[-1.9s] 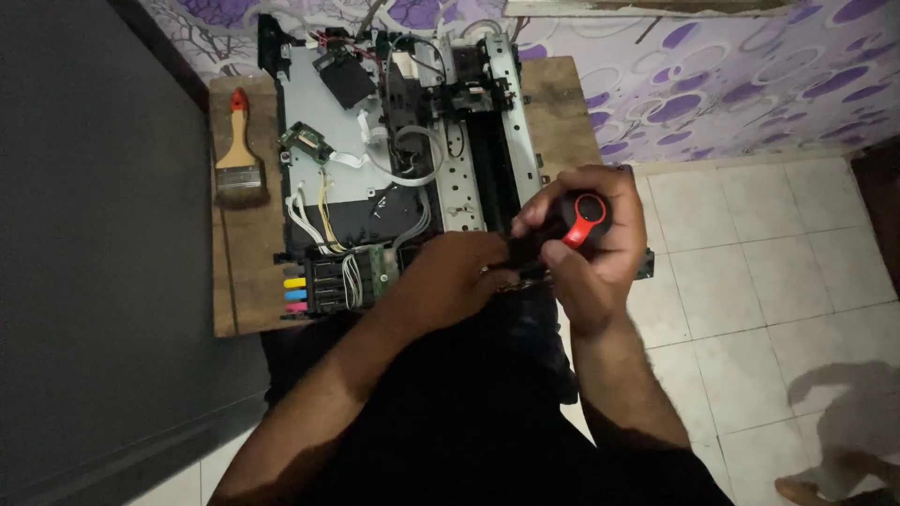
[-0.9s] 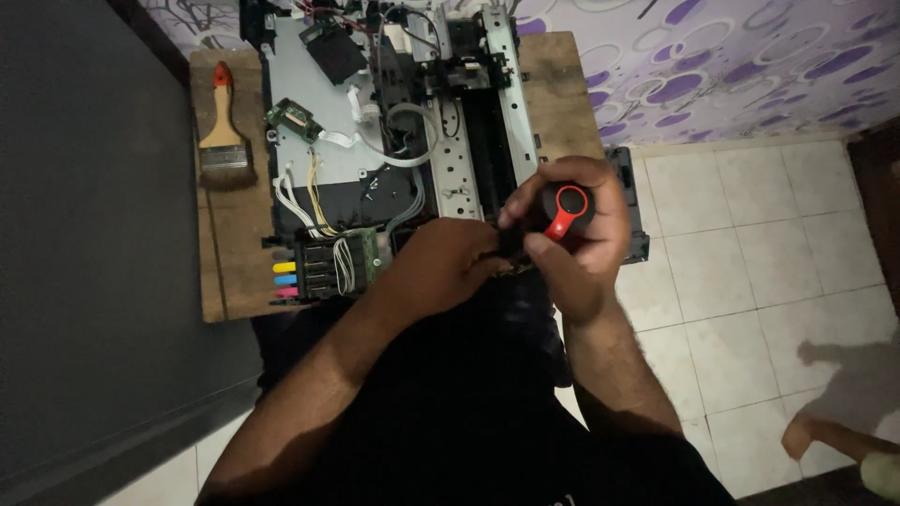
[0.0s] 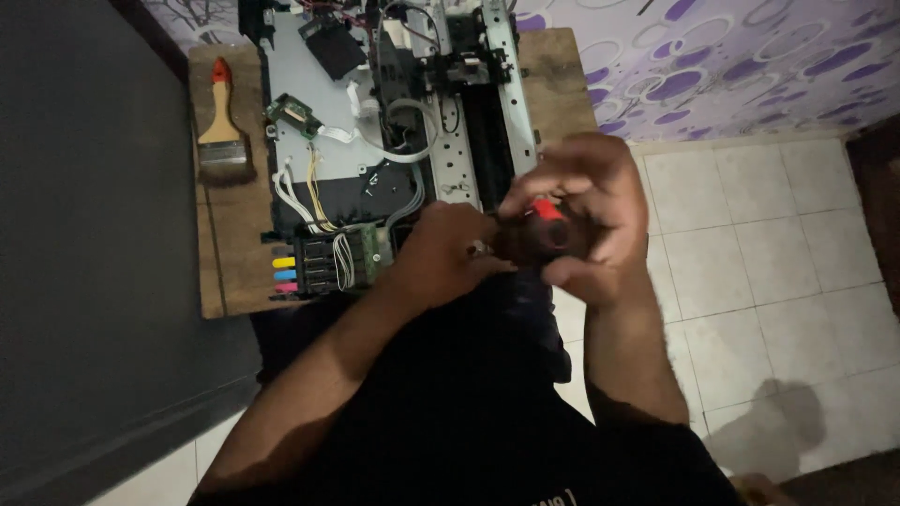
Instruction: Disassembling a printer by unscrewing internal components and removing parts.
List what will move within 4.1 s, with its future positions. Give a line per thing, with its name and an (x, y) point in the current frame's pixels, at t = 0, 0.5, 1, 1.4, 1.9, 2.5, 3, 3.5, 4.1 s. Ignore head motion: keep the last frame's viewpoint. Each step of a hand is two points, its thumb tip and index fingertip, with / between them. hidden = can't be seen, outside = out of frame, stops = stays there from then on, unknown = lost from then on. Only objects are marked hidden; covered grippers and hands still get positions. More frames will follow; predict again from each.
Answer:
black and red screwdriver: (536, 233) (553, 216) (552, 228) (559, 234) (546, 237) (547, 241) (550, 244) (567, 227) (564, 211)
left hand: (513, 261)/(486, 251) (498, 250)/(490, 244) (519, 258)/(498, 253) (510, 258)/(495, 249) (506, 268)/(484, 245) (508, 262)/(486, 248) (492, 278)/(492, 236) (482, 264)/(495, 243) (492, 264)/(499, 248)
right hand: (536, 275)/(530, 166) (527, 253)/(547, 143) (517, 283)/(558, 146) (519, 278)/(560, 150) (504, 289)/(533, 161) (502, 290)/(501, 202) (499, 278)/(515, 192) (614, 251)/(540, 163) (667, 203)/(550, 157)

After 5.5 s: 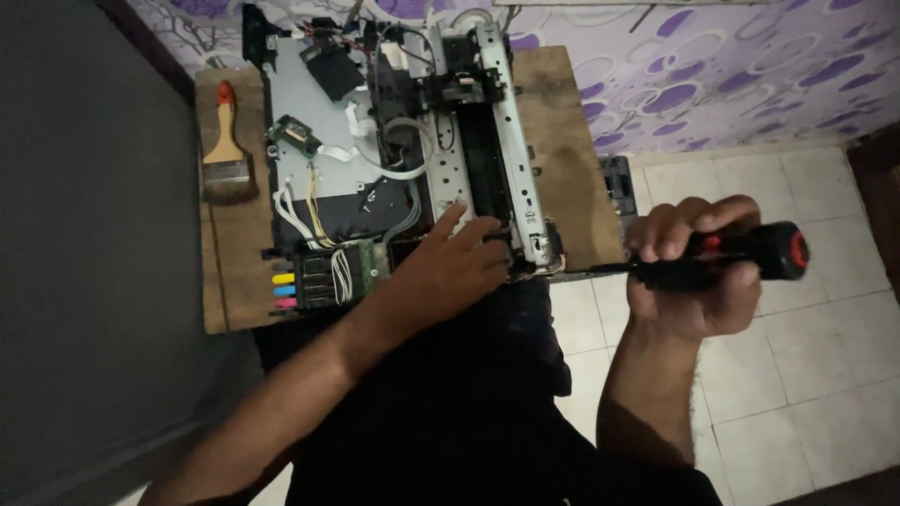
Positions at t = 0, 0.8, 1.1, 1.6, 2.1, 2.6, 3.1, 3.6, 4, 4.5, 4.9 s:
black and red screwdriver: (702, 260) (679, 247) (674, 247) (670, 245) (672, 245) (671, 244) (666, 244) (601, 258) (599, 255) (606, 250) (606, 248)
left hand: (498, 274)/(499, 273) (490, 272)/(491, 270) (490, 275)/(490, 267) (490, 274)/(494, 269) (488, 282)/(493, 265) (481, 273)/(490, 272) (485, 277)/(490, 264) (485, 279)/(482, 261) (486, 279)/(488, 266) (493, 273)/(501, 266) (502, 271)/(497, 260)
right hand: (743, 268)/(704, 232) (711, 249)/(679, 216) (702, 249)/(669, 219) (694, 246)/(665, 219) (693, 244)/(667, 219) (690, 243)/(665, 218) (689, 242)/(661, 218) (617, 261)/(594, 238) (611, 258)/(593, 233) (620, 250)/(600, 228) (617, 247)/(600, 226)

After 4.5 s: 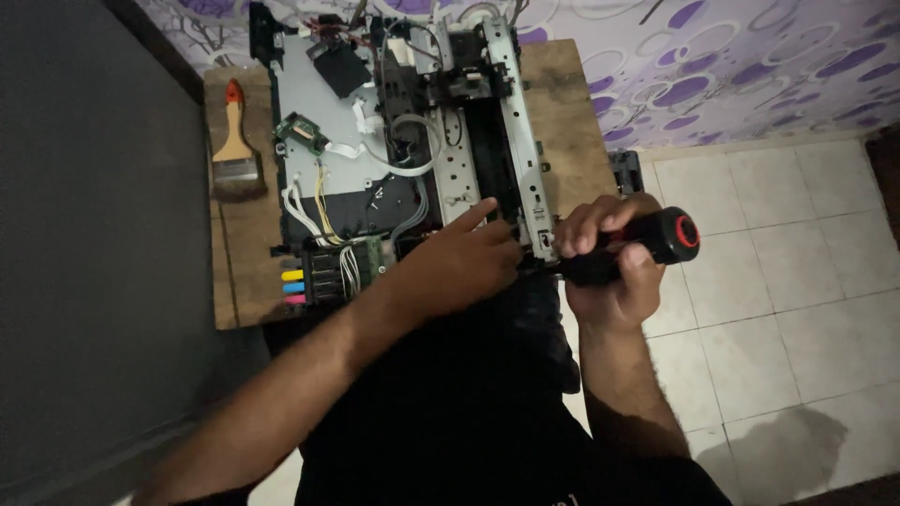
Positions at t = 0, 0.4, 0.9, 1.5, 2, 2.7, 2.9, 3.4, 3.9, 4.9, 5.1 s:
black and red screwdriver: (619, 250) (619, 248) (620, 246) (615, 244) (609, 248) (591, 251) (590, 253) (593, 260) (589, 270) (581, 268) (579, 262)
left hand: (503, 273)/(512, 266) (512, 271)/(508, 259) (496, 278)/(510, 268) (492, 273)/(502, 265) (500, 280)/(495, 252) (492, 283)/(495, 261) stops
right hand: (633, 250)/(612, 228) (630, 246)/(612, 225) (634, 243)/(613, 224) (628, 243)/(609, 224) (624, 242)/(606, 225) (592, 247)/(579, 231) (593, 251)/(581, 232) (594, 266)/(582, 239) (573, 283)/(571, 250) (566, 289)/(562, 247) (565, 278)/(561, 242)

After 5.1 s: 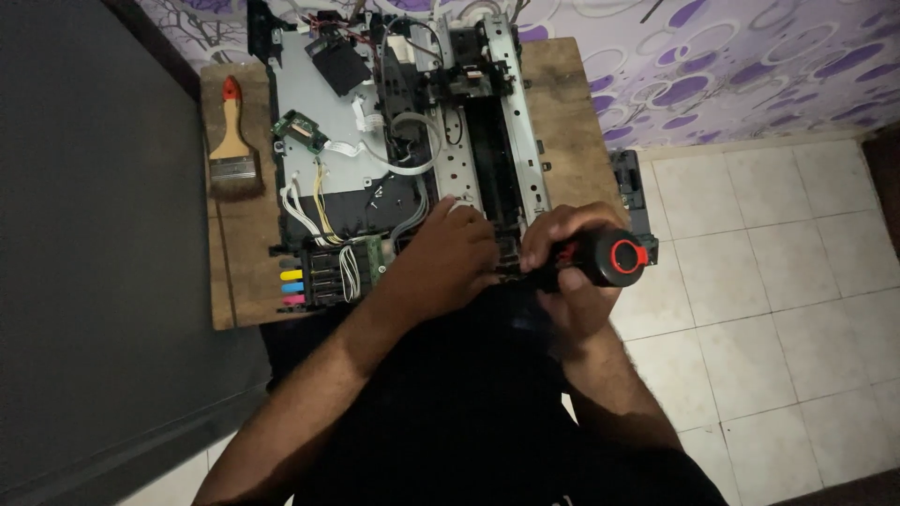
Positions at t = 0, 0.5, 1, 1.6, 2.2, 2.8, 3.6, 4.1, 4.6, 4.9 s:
black and red screwdriver: (579, 259) (568, 250) (585, 244) (578, 241) (575, 242) (538, 245) (585, 258) (682, 266) (657, 261) (676, 253)
left hand: (499, 282)/(494, 258) (498, 283)/(493, 257) (497, 282)/(499, 256) (497, 279)/(493, 256) (498, 283)/(494, 259) (499, 279)/(493, 249) (504, 286)/(507, 260) (465, 235)/(453, 228) (456, 265)/(445, 263) (425, 262)/(411, 253)
right hand: (565, 275)/(562, 238) (522, 263)/(545, 225) (572, 261)/(551, 228) (561, 259)/(544, 225) (552, 263)/(539, 224) (574, 273)/(512, 193) (587, 300)/(558, 249) (722, 278)/(684, 251) (695, 247)/(651, 245) (716, 248)/(668, 236)

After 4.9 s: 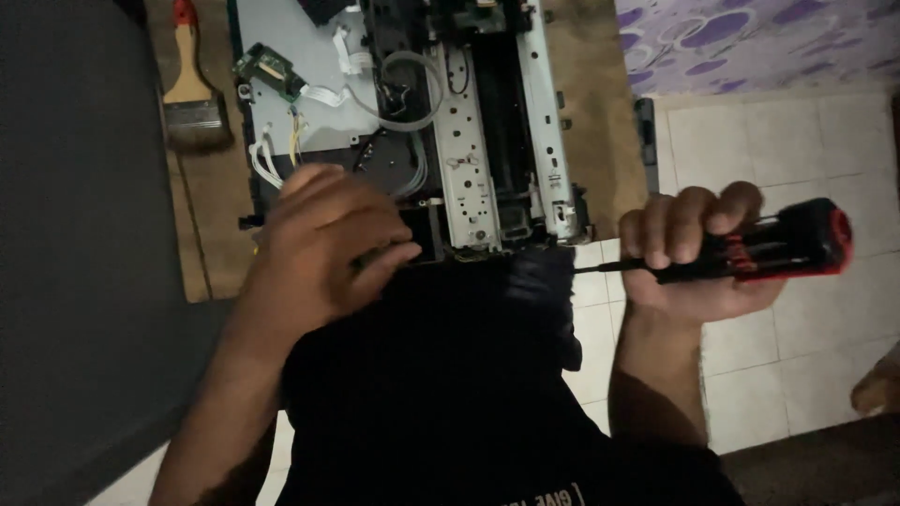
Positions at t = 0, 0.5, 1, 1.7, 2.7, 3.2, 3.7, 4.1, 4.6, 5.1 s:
black and red screwdriver: (724, 253) (740, 233) (761, 194) (732, 184) (725, 190) (708, 195) (684, 202) (687, 214) (696, 225) (694, 210)
left hand: (423, 251)/(406, 240) (378, 229)/(361, 230) (405, 251)/(394, 246) (438, 255)/(426, 258) (450, 267)/(442, 265) (464, 268)/(451, 261) (577, 236)/(585, 203) (605, 231)/(598, 219) (584, 227)/(584, 239) (587, 235)/(577, 235)
right hand: (777, 250)/(718, 233) (781, 227)/(740, 207) (857, 220)/(759, 160) (812, 202)/(716, 150) (787, 216)/(696, 158) (767, 231)/(708, 136) (733, 225)/(655, 165) (724, 247)/(688, 148) (728, 246)/(691, 193) (776, 237)/(670, 168)

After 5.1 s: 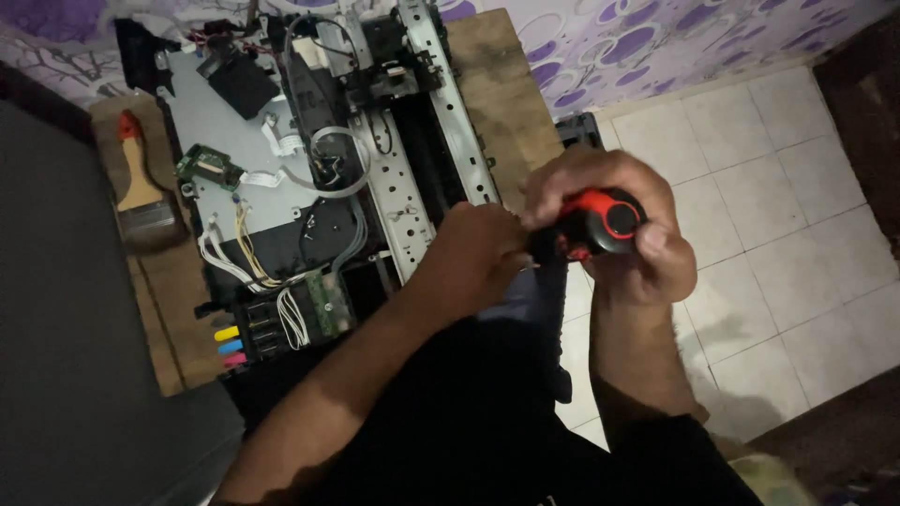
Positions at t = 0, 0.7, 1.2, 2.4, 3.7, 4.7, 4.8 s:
black and red screwdriver: (582, 229) (606, 229) (583, 205) (586, 220) (594, 217) (588, 222) (587, 221)
left hand: (526, 258)/(516, 260) (550, 254)/(527, 258) (565, 263)/(509, 257) (561, 268)/(532, 251) (567, 265)/(525, 254) (524, 264)/(536, 219) (527, 266)/(536, 252)
right hand: (650, 242)/(558, 195) (633, 288)/(576, 244) (613, 169)/(605, 153) (534, 229)/(578, 148) (560, 239)/(608, 139) (564, 227)/(581, 160) (556, 229)/(574, 155)

